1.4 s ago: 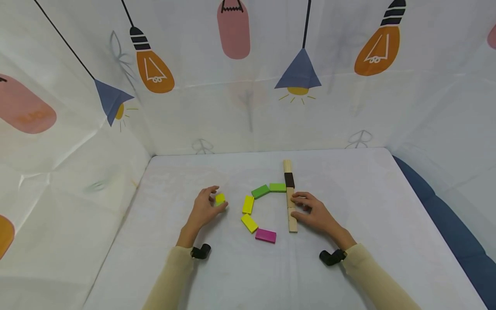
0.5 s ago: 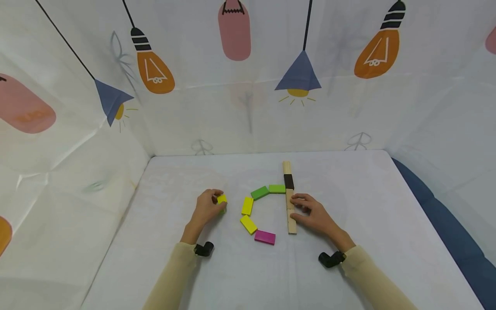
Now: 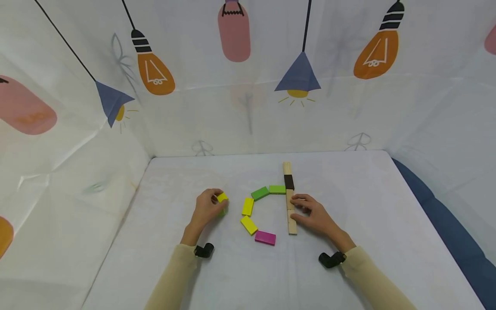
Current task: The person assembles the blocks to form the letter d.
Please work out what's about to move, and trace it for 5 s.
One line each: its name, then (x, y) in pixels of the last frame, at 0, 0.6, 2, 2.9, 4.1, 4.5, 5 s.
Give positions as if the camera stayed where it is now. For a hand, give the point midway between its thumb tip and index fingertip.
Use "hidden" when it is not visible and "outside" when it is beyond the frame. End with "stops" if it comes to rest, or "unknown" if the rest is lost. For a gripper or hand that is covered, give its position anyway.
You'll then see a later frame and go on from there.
small yellow square block: (222, 197) (237, 205) (277, 236) (283, 239) stops
left hand: (224, 199) (240, 207) (282, 241) (289, 245) (269, 225) (243, 217) (228, 211)

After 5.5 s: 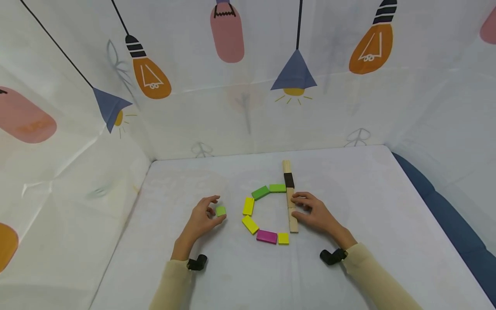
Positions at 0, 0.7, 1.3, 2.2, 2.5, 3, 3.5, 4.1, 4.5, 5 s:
small light green square block: (221, 210) (221, 211) (226, 211) (262, 224) (274, 229) (280, 229) (289, 231) (293, 235) stops
left hand: (221, 209) (223, 213) (228, 214) (266, 229) (277, 234) (284, 234) (293, 236) (297, 241) (297, 240) (287, 233)

